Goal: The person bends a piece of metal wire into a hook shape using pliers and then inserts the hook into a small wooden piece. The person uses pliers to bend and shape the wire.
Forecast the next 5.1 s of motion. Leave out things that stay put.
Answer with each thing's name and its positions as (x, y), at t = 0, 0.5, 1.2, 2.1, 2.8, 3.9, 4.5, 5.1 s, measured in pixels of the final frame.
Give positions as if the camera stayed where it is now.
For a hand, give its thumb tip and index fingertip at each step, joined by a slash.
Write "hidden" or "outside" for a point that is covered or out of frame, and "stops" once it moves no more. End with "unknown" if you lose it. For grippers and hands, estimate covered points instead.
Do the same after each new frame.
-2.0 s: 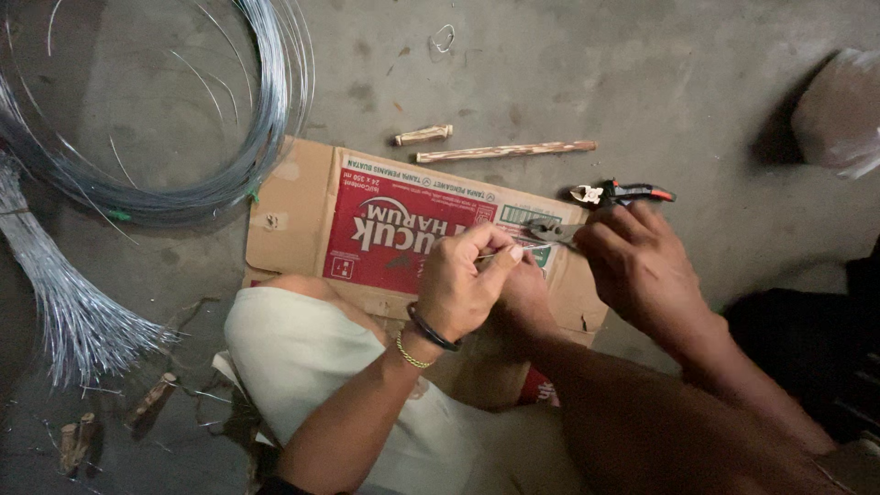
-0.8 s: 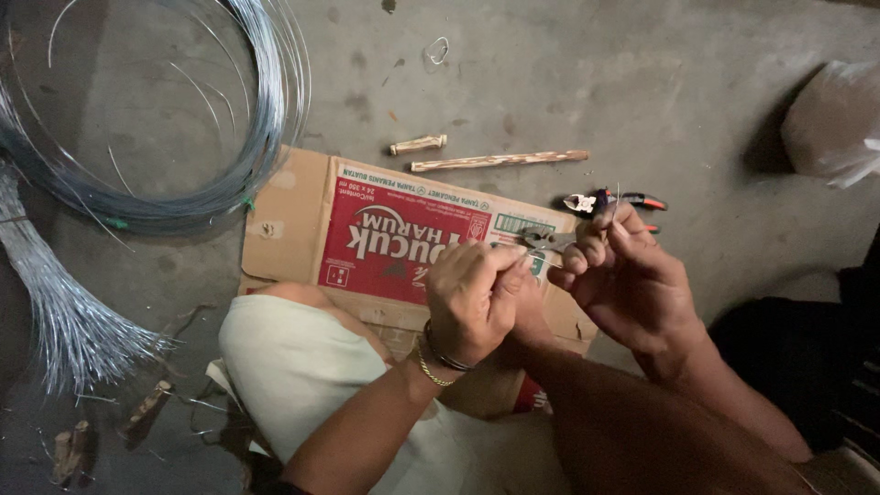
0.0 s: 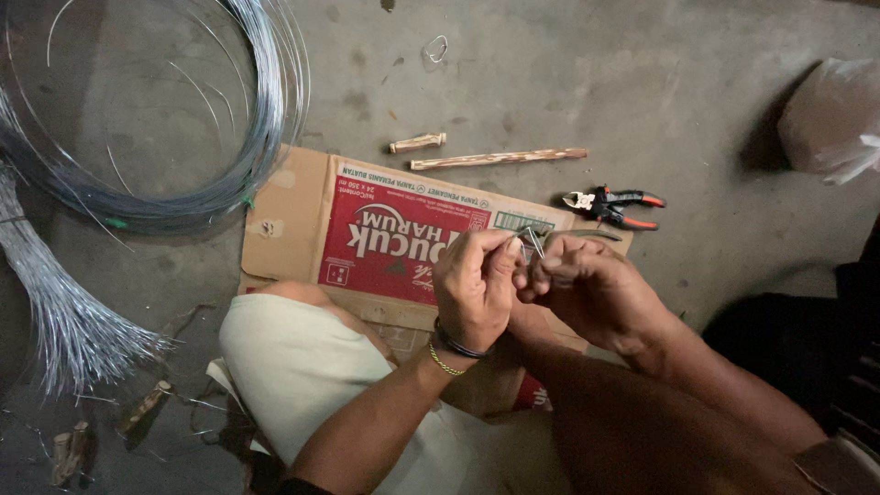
bent piece of metal wire: (533, 245) (532, 243) (533, 245) (532, 245) (533, 246) (536, 248) (534, 249) (536, 264)
left hand: (516, 240)/(509, 236) (511, 238)/(502, 233) (516, 241)/(507, 236) (512, 241)/(504, 238) (512, 243)/(507, 235) (519, 246)/(513, 238) (518, 246)/(515, 237) (534, 262)/(530, 259)
right hand: (555, 259)/(554, 270) (552, 254)/(551, 261) (552, 262)/(550, 268) (549, 264)/(547, 267) (548, 268)/(545, 272) (547, 266)/(542, 274) (550, 267)/(535, 261) (556, 265)/(539, 249)

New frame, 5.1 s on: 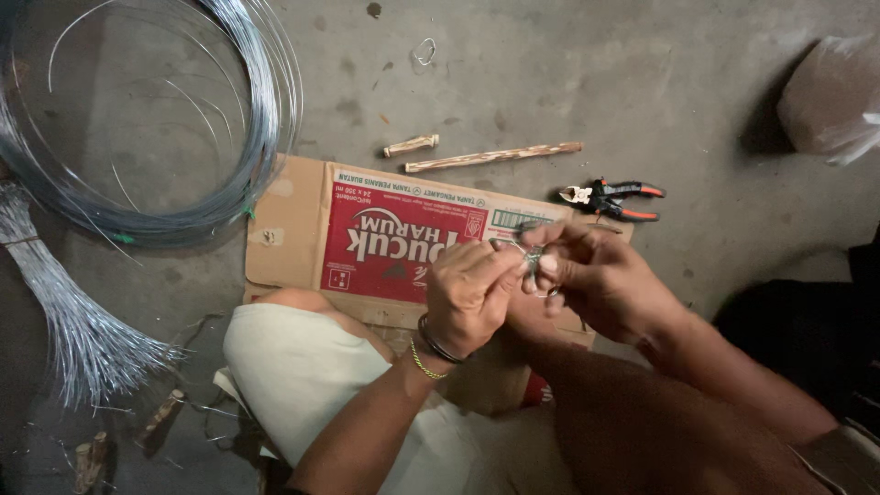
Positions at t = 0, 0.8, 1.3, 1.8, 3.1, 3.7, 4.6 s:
bent piece of metal wire: (531, 261) (543, 274) (558, 272) (566, 259) (526, 245) (538, 265) (532, 272)
left hand: (527, 259)/(523, 257) (525, 290)/(539, 277) (543, 280)/(537, 272) (542, 264)/(540, 258) (518, 245)/(515, 249) (523, 262)/(522, 263) (524, 270)/(519, 269)
right hand: (551, 261)/(534, 246) (552, 268)/(549, 260) (568, 214)/(564, 220) (577, 198)/(578, 201) (655, 209)/(673, 198) (553, 280)/(552, 280) (547, 286)/(539, 274)

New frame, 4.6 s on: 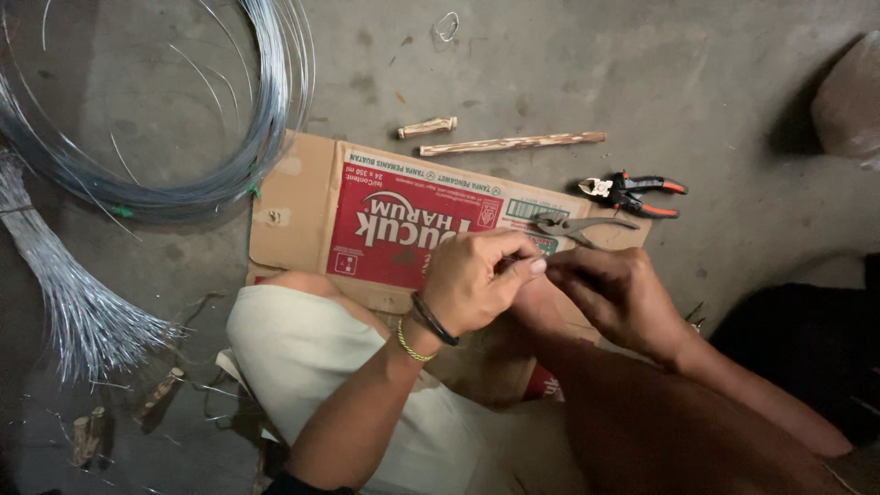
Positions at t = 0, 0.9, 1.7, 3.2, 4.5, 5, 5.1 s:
grey metal pliers: (573, 230) (573, 230) (573, 230) (573, 230) (573, 230) (554, 203) (547, 209)
bent piece of metal wire: (547, 264) (552, 261) (562, 284) (587, 279) (538, 152) stops
left hand: (540, 262)/(534, 261) (529, 270)/(544, 244) (546, 276)/(537, 273) (589, 270)/(563, 271) (490, 188)/(508, 214) stops
right hand: (561, 280)/(553, 267) (564, 270)/(566, 272) (590, 288)/(574, 278) (591, 291)/(590, 297) (570, 257)/(568, 215) (564, 246)/(557, 207) (564, 249)/(551, 211)

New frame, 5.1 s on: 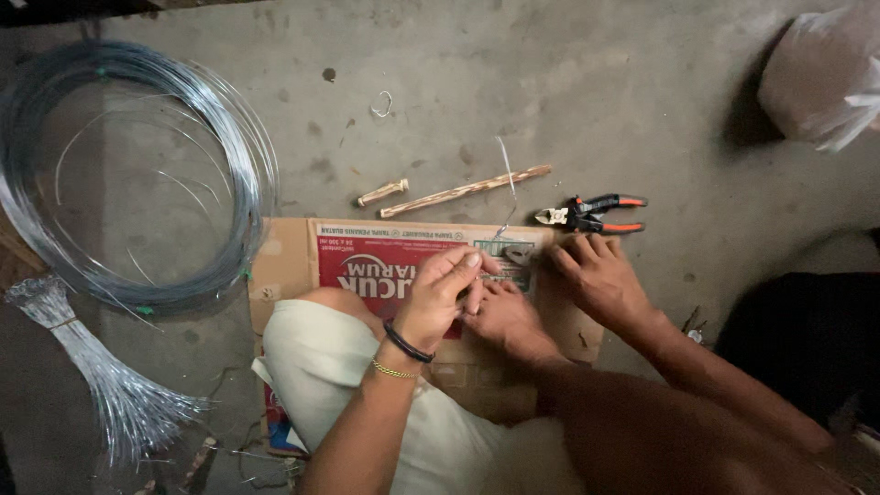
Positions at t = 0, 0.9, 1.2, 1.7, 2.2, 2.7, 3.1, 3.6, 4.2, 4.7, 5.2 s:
grey metal pliers: (536, 257) (539, 269) (538, 269) (546, 271) (549, 277) (551, 280) (548, 279) (555, 279) (550, 298) (553, 304) (557, 304)
bent piece of metal wire: (512, 213) (532, 243) (532, 241) (540, 245) (541, 256) (539, 258) (535, 257) (540, 259) (551, 268) (552, 272) (556, 274)
left hand: (476, 254)/(494, 272) (499, 277)/(507, 278) (500, 277)/(501, 272) (488, 291)/(510, 308) (496, 305)/(508, 309) (513, 312)/(514, 315) (508, 308)/(505, 306) (477, 284)/(523, 297) (523, 310)/(536, 315) (528, 303)/(528, 305) (526, 313)/(523, 300)
right hand: (575, 281)/(555, 246) (539, 290)/(541, 249) (544, 288)/(547, 265) (547, 286)/(553, 263) (551, 286)/(552, 263) (550, 291)/(553, 266) (548, 290)/(552, 275) (553, 291)/(558, 271) (563, 307)/(549, 273) (565, 308)/(556, 289) (570, 303)/(561, 287)

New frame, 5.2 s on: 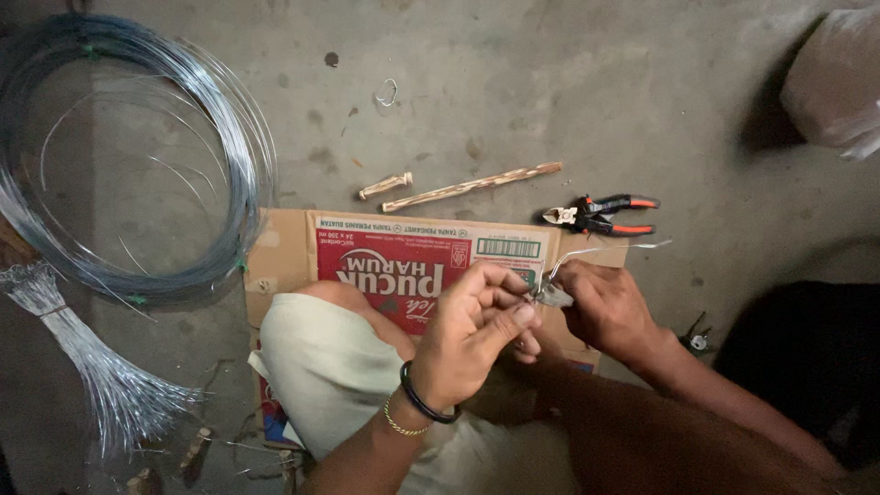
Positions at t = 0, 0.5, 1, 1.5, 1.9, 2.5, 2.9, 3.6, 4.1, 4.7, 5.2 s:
grey metal pliers: (557, 296) (620, 231) (600, 237) (600, 239) (603, 243) (622, 230) (619, 225) (556, 280) (561, 286) (552, 283) (555, 280)
bent piece of metal wire: (557, 265) (531, 264) (530, 268) (535, 281) (539, 280) (543, 253) (545, 249) (540, 265) (558, 258) (541, 262) (540, 267)
left hand: (525, 306)/(523, 292) (509, 294)/(529, 259) (510, 274)/(530, 268) (517, 289)/(526, 282) (525, 289)/(530, 284) (531, 270)/(536, 262) (519, 281)/(525, 275) (513, 285)/(526, 291) (527, 291)/(529, 297) (522, 291)/(512, 280) (541, 289)/(531, 282)
right hand: (570, 294)/(562, 279) (576, 270)/(585, 238) (551, 273)/(569, 250) (553, 279)/(572, 255) (559, 285)/(573, 259) (563, 275)/(589, 248) (565, 268)/(593, 239) (563, 295)/(551, 260) (572, 289)/(566, 272) (556, 294)/(560, 277) (557, 294)/(562, 277)

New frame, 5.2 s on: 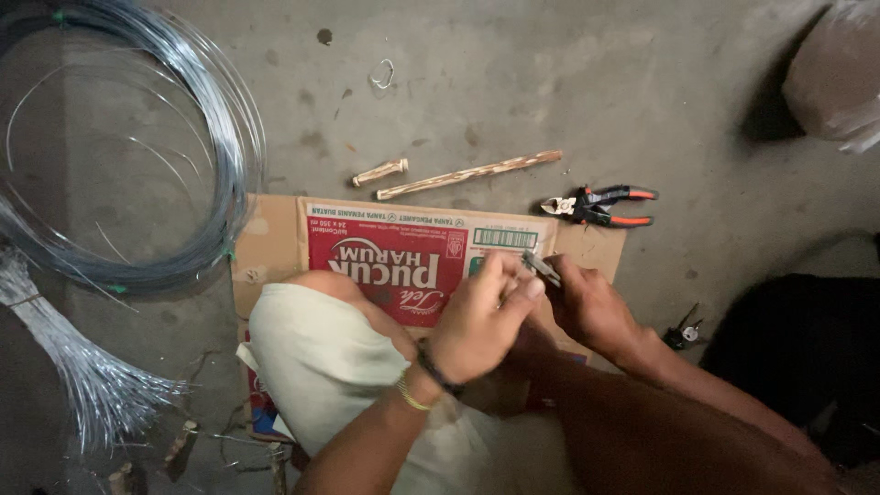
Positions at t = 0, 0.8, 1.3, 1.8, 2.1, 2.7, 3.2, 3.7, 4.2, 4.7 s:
grey metal pliers: (546, 271) (564, 281) (563, 277) (555, 271) (562, 271) (564, 287) (566, 283) (564, 283) (561, 276) (567, 270)
bent piece of metal wire: (532, 258) (569, 259) (566, 250) (550, 238) (560, 239) (567, 252) (567, 254) (559, 250) (556, 245) (561, 242)
left hand: (535, 282)/(524, 275) (534, 320)/(545, 328) (524, 306)/(533, 309) (505, 295)/(505, 267) (526, 301)/(525, 296) (525, 318)/(522, 322) (514, 310)/(520, 323) (519, 308)/(520, 317) (512, 297)/(512, 293) (527, 300)/(521, 298)
right hand: (547, 286)/(553, 269) (565, 288)/(558, 270) (564, 288)/(564, 264) (555, 287)/(558, 260) (557, 281)/(561, 262) (567, 298)/(563, 268) (549, 300)/(545, 265) (558, 299)/(563, 272) (567, 290)/(563, 268) (565, 280)/(571, 264)

